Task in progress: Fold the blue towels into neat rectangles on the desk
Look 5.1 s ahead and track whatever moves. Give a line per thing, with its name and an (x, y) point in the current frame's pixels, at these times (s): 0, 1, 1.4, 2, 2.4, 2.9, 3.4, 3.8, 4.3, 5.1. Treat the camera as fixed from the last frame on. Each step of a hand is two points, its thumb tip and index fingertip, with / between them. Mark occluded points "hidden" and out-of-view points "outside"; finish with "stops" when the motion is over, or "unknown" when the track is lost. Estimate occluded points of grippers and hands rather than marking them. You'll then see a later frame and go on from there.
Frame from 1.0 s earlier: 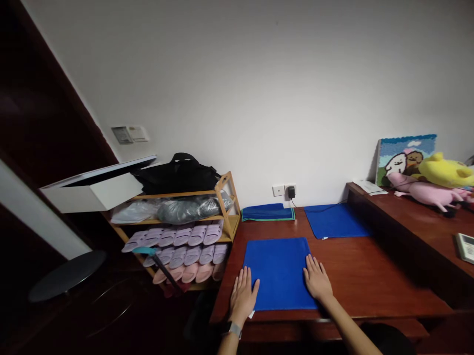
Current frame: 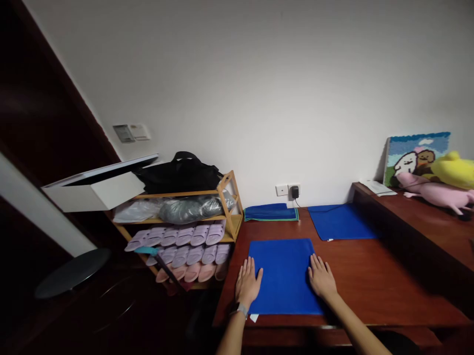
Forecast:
blue square towel: (342, 222) (342, 222) (342, 222) (342, 222) (342, 222) (342, 222) (342, 222) (342, 222) (339, 220) (346, 255)
left hand: (260, 268)/(252, 258) (293, 249)/(287, 240) (260, 248)/(254, 241) (305, 251)/(302, 241) (264, 249)/(258, 241) (263, 249)/(257, 241) (300, 246)/(296, 238) (265, 246)/(258, 238) (265, 246)/(259, 238) (259, 255)/(257, 244)
right hand: (309, 267)/(310, 255) (304, 251)/(306, 241) (304, 251)/(306, 242) (305, 252)/(305, 242) (304, 251)/(306, 241) (301, 247)/(305, 238) (303, 248)/(305, 238) (302, 247)/(305, 238) (323, 240)/(324, 232) (319, 291)/(322, 275)

